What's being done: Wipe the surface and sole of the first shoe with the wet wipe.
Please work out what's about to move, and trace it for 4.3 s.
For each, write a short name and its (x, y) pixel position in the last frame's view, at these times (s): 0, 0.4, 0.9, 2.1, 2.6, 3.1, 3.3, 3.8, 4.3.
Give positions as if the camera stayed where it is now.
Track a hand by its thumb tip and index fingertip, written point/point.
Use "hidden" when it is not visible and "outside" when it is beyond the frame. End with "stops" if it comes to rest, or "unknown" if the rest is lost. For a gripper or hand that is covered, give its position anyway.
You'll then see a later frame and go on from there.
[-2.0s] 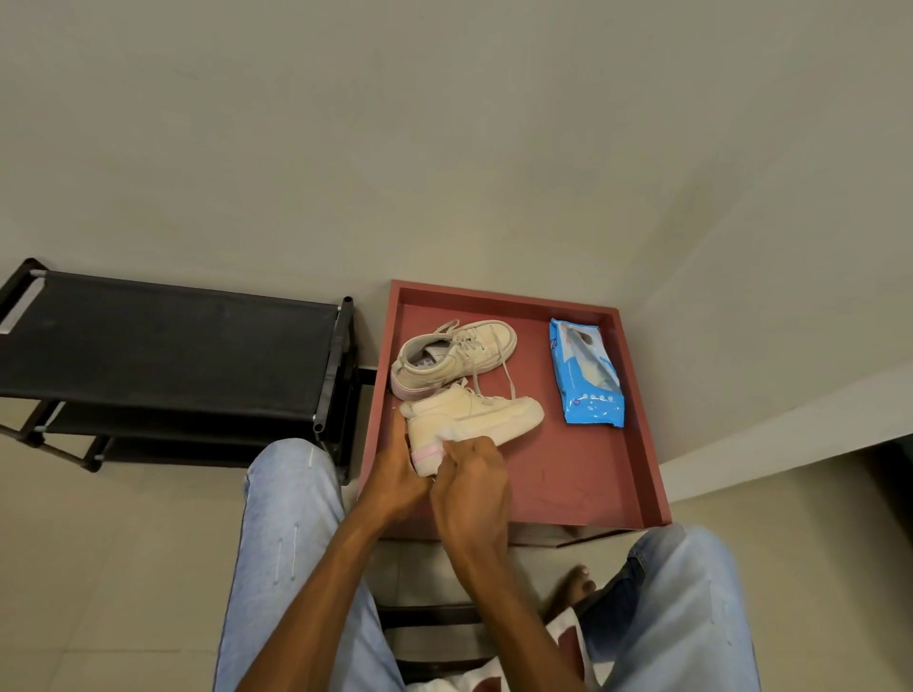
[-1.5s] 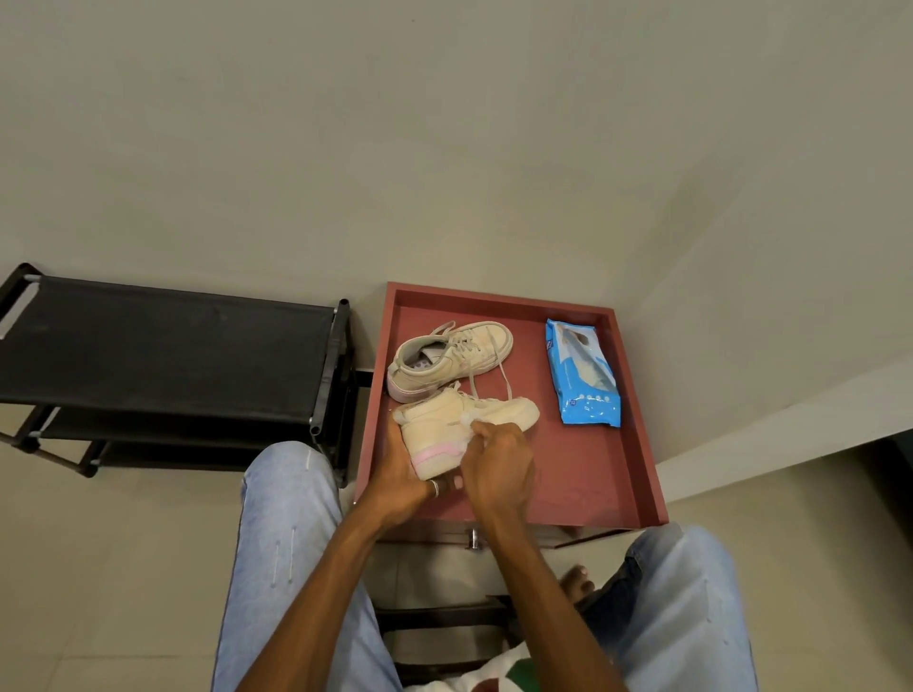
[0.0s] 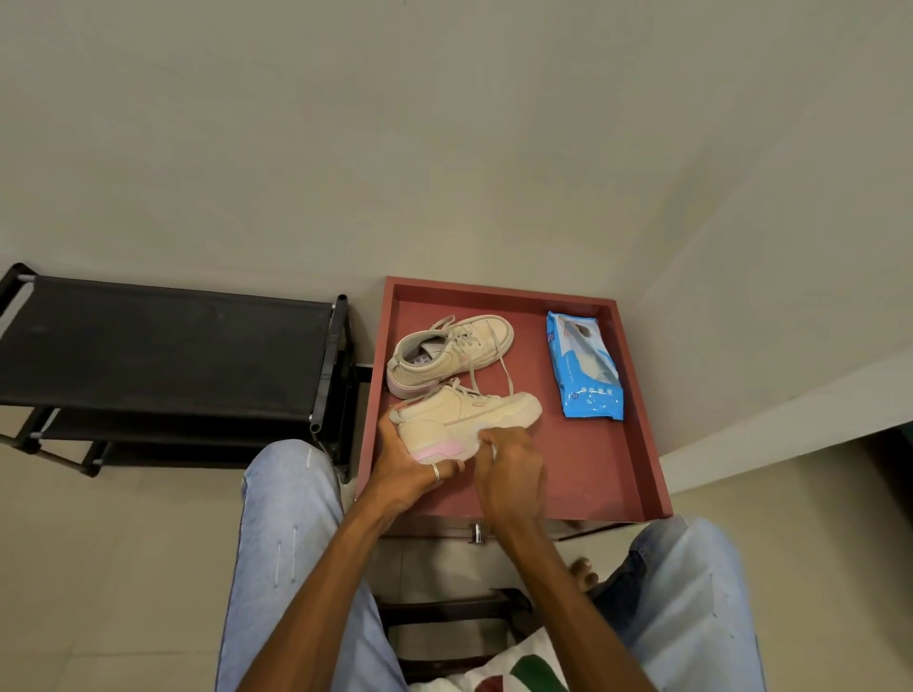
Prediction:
white wet wipe: (490, 422) (486, 424) (517, 404) (529, 408) (518, 432) (524, 437) (536, 421) (528, 437) (542, 401)
right hand: (487, 448)/(481, 436) (498, 442)/(491, 428) (534, 417)/(525, 404) (541, 419)/(537, 405) (520, 440)/(513, 428) (528, 443)/(522, 432) (540, 427)/(535, 417) (531, 437)/(524, 425) (551, 416)/(543, 405)

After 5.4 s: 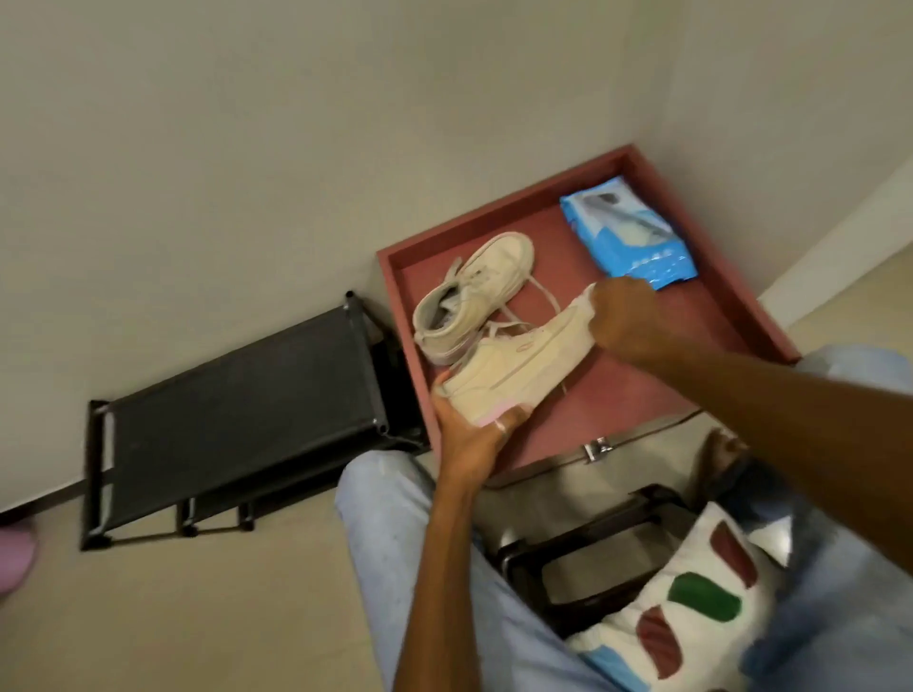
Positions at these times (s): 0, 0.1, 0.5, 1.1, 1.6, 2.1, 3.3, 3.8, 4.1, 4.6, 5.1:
cream sneaker with pink heel: (515, 367) (519, 363) (512, 363) (512, 363) (520, 367) (532, 362) (528, 361) (546, 347) (514, 360) (504, 364) (501, 364)
white wet wipe: (588, 297) (589, 300) (582, 296) (571, 294) (564, 324) (601, 307) (567, 337) (453, 352) (501, 314) (482, 324) (485, 336)
left hand: (534, 410)/(461, 371) (534, 405)/(461, 369) (527, 405)/(460, 371) (523, 401)/(461, 369) (540, 410)/(467, 354) (541, 416)/(467, 339) (544, 405)/(452, 322) (505, 387)/(481, 353) (533, 396)/(444, 320) (528, 392)/(444, 319) (526, 393)/(440, 320)
right hand: (602, 313)/(600, 303) (592, 308)/(597, 305) (600, 294)/(590, 288) (593, 292)/(579, 284) (585, 329)/(569, 323) (620, 303)/(602, 297) (574, 348)/(563, 341) (478, 386)/(453, 362) (530, 332)/(504, 315) (521, 354)/(497, 329) (518, 365)/(498, 341)

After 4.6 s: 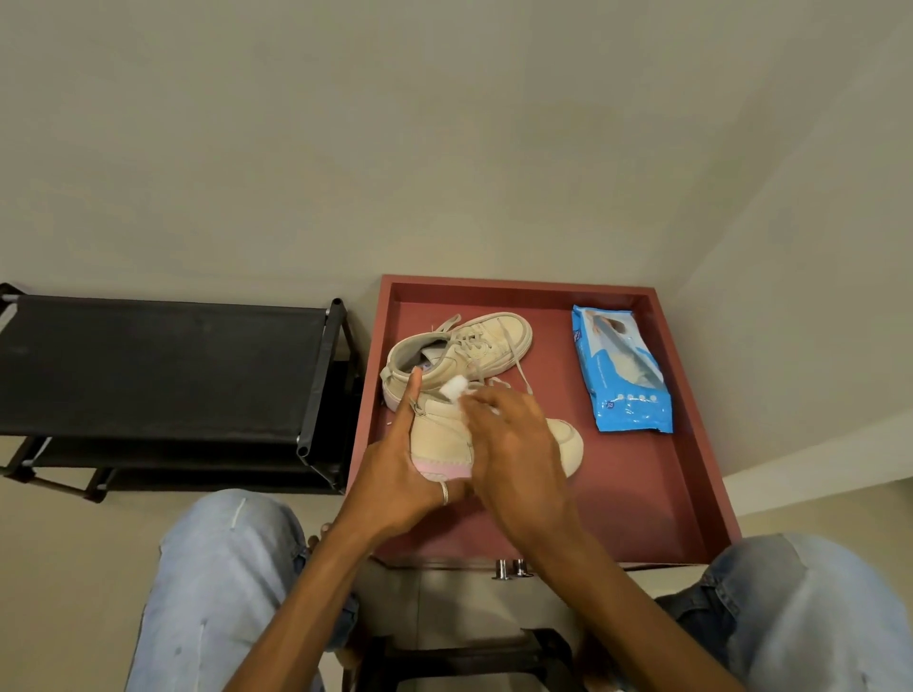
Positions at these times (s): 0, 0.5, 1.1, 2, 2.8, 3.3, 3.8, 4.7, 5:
cream sneaker with pink heel: (459, 438) (456, 437) (475, 441) (483, 442) (479, 389) (488, 413) (519, 391) (547, 397) (541, 407)
white wet wipe: (455, 388) (452, 401) (506, 415) (556, 441) (504, 408) (540, 375) (571, 360) hidden hidden
left hand: (471, 479)/(419, 366) (468, 479)/(415, 365) (475, 488)/(415, 366) (481, 494)/(438, 379) (472, 437)/(412, 390) (462, 420)/(465, 377) (460, 411)/(452, 352) (477, 428)/(447, 361) (448, 414)/(446, 386)
right hand: (480, 436)/(468, 399) (473, 445)/(464, 412) (520, 422)/(506, 409) (573, 438)/(558, 430) (528, 443)/(500, 409) (501, 477)/(531, 388) (497, 447)/(564, 371) (602, 440)/(587, 366) (590, 435)/(577, 373)

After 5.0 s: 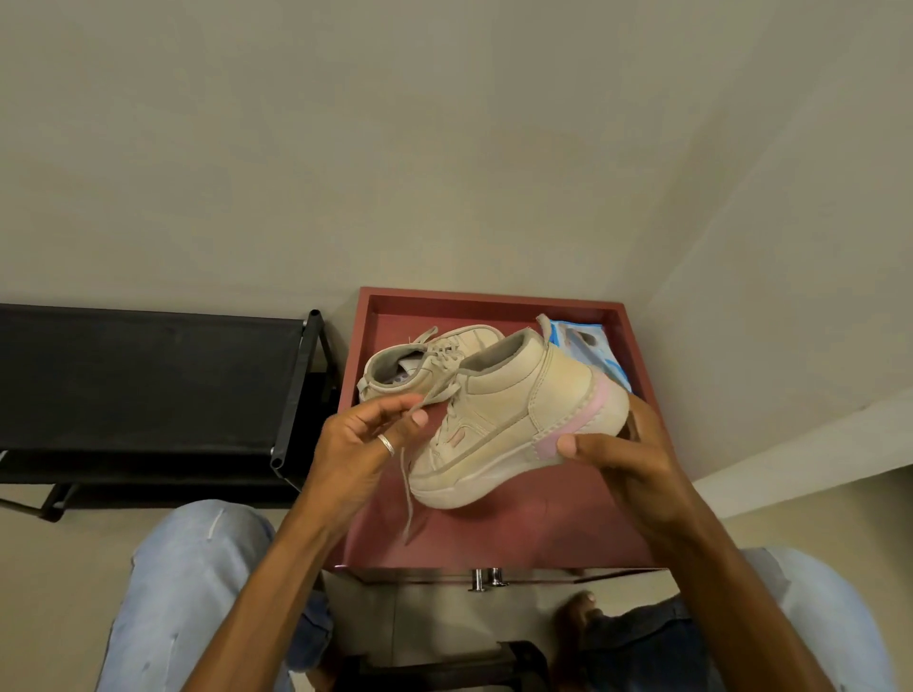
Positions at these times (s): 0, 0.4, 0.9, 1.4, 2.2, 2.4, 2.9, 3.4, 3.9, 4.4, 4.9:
cream sneaker with pink heel: (514, 414) (517, 412) (496, 393) (478, 422) (491, 455) (512, 462) (512, 462) (508, 461) (508, 453) (504, 453) (513, 456)
white wet wipe: hidden (585, 445) (561, 430) (618, 401) (439, 425) (418, 429) (408, 436) (405, 453) (420, 461) (441, 438) (433, 427)
left hand: (424, 422)/(423, 394) (414, 419)/(397, 374) (441, 460)/(432, 417) (445, 471)/(405, 409) (448, 508)/(431, 424) (427, 490)/(433, 428) (425, 472)/(434, 423) (429, 475)/(429, 428) (435, 489)/(432, 433) (439, 496)/(439, 436) (437, 491)/(441, 435)
right hand: (558, 440)/(547, 381) (605, 385)/(577, 351) (560, 381)/(538, 371) (610, 395)/(604, 389) (468, 463)/(447, 436) (439, 473)/(417, 457) (431, 473)/(410, 467) (428, 487)/(408, 480) (450, 485)/(435, 479) (466, 473)/(454, 464) (455, 467)/(442, 454)

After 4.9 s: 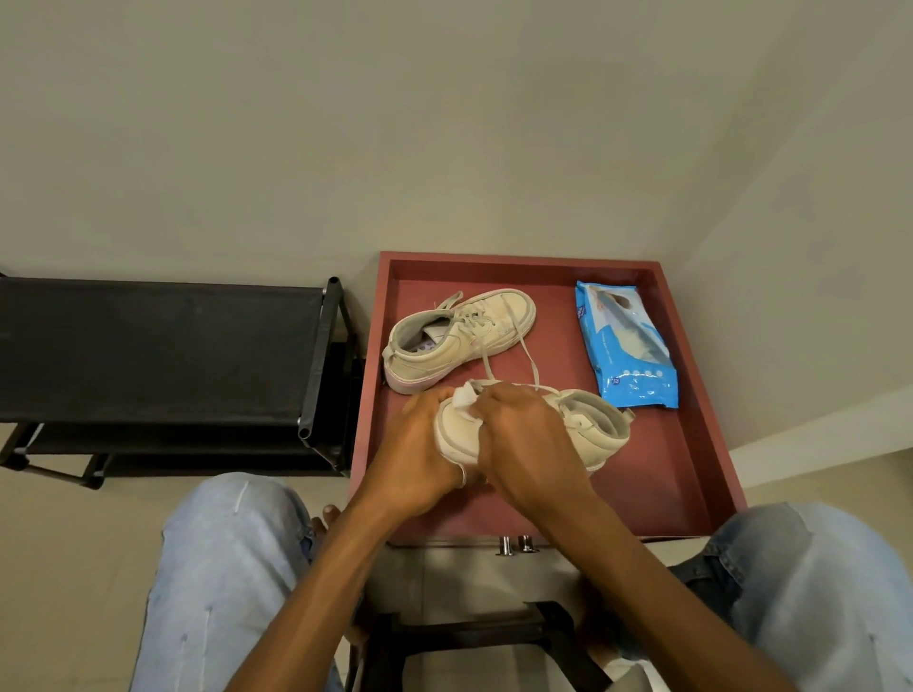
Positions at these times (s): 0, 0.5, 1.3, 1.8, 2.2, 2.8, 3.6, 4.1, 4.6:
cream sneaker with pink heel: (549, 425) (539, 432) (505, 426) (504, 432) (508, 425) (503, 430) (506, 428) stops
white wet wipe: (465, 397) (438, 411) (510, 401) (508, 403) (540, 395) (512, 401) (530, 405) (543, 398) (544, 397)
left hand: (470, 462)/(473, 405) (456, 445)/(462, 414) (491, 460)/(451, 404) (486, 465)/(451, 411) (487, 462)/(449, 408) (486, 463)/(453, 415) (486, 460)/(453, 415) (475, 458)/(447, 422) (475, 457)/(449, 424)
right hand: (490, 438)/(474, 424) (466, 447)/(449, 433) (538, 439)/(516, 422) (535, 442)/(509, 428) (567, 426)/(549, 409) (529, 436)/(514, 421) (562, 435)/(539, 420) (568, 433)/(546, 413) (563, 448)/(549, 405)

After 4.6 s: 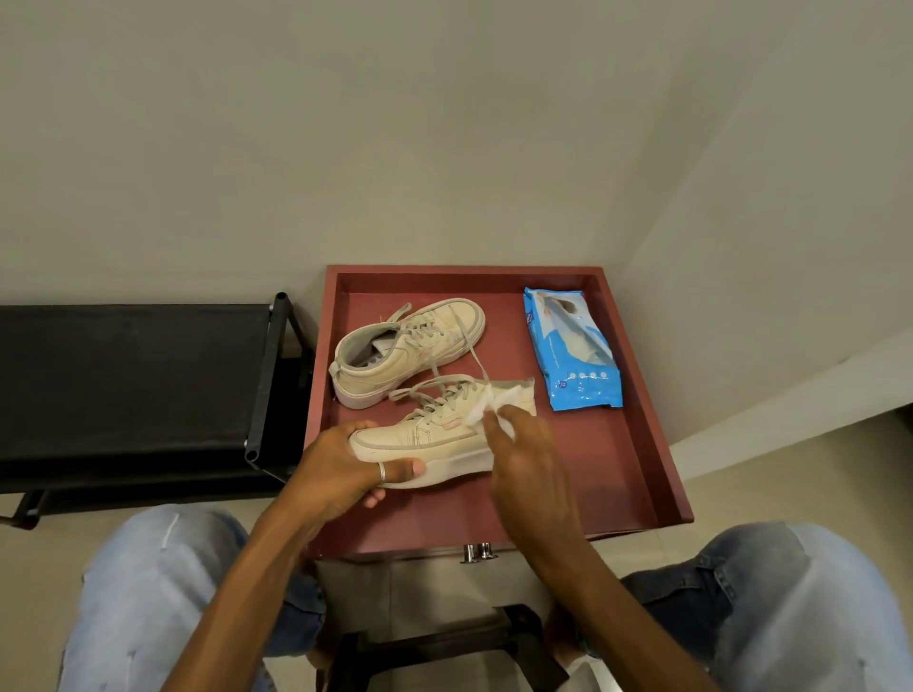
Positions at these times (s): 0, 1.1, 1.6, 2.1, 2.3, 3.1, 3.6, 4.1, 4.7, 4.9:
cream sneaker with pink heel: (449, 434) (453, 433) (452, 430) (462, 421) (466, 423) (481, 431) (490, 426) (485, 430) stops
white wet wipe: (489, 405) (530, 405) (542, 409) (414, 419) (367, 429) (367, 419) (393, 444) (365, 423) (356, 421) (373, 469)
left hand: (421, 470)/(396, 438) (423, 474)/(392, 437) (422, 470)/(394, 435) (413, 475)/(387, 412) (405, 462)/(399, 411) (409, 448)/(408, 427) (418, 483)/(385, 391) (407, 463)/(411, 426) (397, 471)/(398, 454) (402, 469)/(389, 417)
right hand: (509, 454)/(494, 413) (529, 446)/(525, 417) (545, 434)/(535, 426) (425, 459)/(412, 436) (402, 465)/(372, 431) (382, 439)/(363, 420) (426, 460)/(403, 451) (382, 429)/(373, 431) (383, 432)/(375, 434) (419, 483)/(377, 470)

